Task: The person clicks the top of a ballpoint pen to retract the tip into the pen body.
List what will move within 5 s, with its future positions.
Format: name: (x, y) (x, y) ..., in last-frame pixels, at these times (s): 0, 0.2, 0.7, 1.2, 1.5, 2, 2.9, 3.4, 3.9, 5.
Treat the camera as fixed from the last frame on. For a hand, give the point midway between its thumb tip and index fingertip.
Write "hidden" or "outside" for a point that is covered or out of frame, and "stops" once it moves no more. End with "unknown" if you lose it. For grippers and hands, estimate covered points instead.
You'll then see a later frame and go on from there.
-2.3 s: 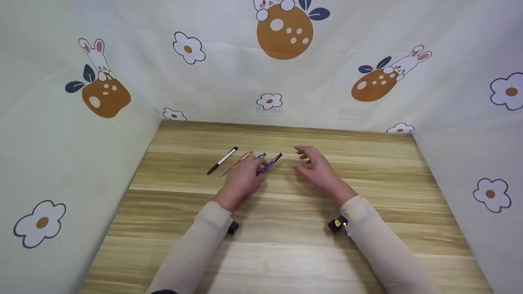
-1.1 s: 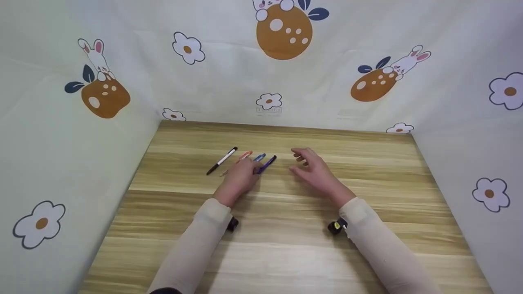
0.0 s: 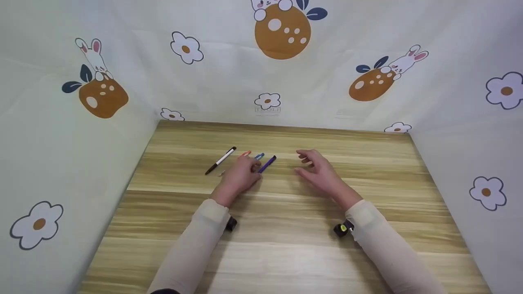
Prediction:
white and gray ballpoint pen: hidden hidden (328, 171) (328, 171) (328, 171) (328, 171) (330, 173) (329, 174) (329, 171) (311, 169)
left hand: (258, 173) (260, 170) (265, 170) (268, 171) (267, 171) (266, 171) (266, 171) (267, 171) (267, 170) (276, 168)
right hand: (293, 163) (296, 164) (307, 167) (320, 171) (324, 172) (328, 175) (328, 180) (329, 181) (327, 176) (309, 177)

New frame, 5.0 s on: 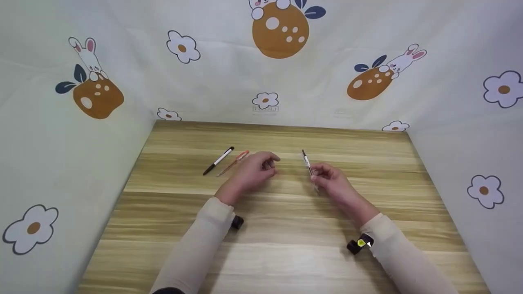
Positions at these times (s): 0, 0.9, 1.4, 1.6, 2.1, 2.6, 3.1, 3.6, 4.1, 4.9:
white and gray ballpoint pen: (310, 169) (296, 170) (290, 171) stops
left hand: (275, 168) (286, 156) (288, 155) (288, 156) (289, 157) (290, 157) (289, 155) (289, 154) (287, 155) (277, 160)
right hand: (307, 177) (293, 180) (287, 181) (285, 181) (285, 181) (285, 182) stops

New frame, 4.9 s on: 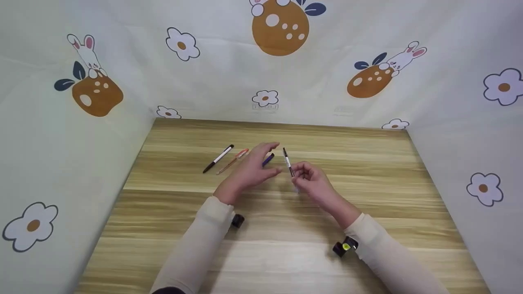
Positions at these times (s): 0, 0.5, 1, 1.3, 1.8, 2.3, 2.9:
left hand: (277, 158) (269, 160) (263, 159) stops

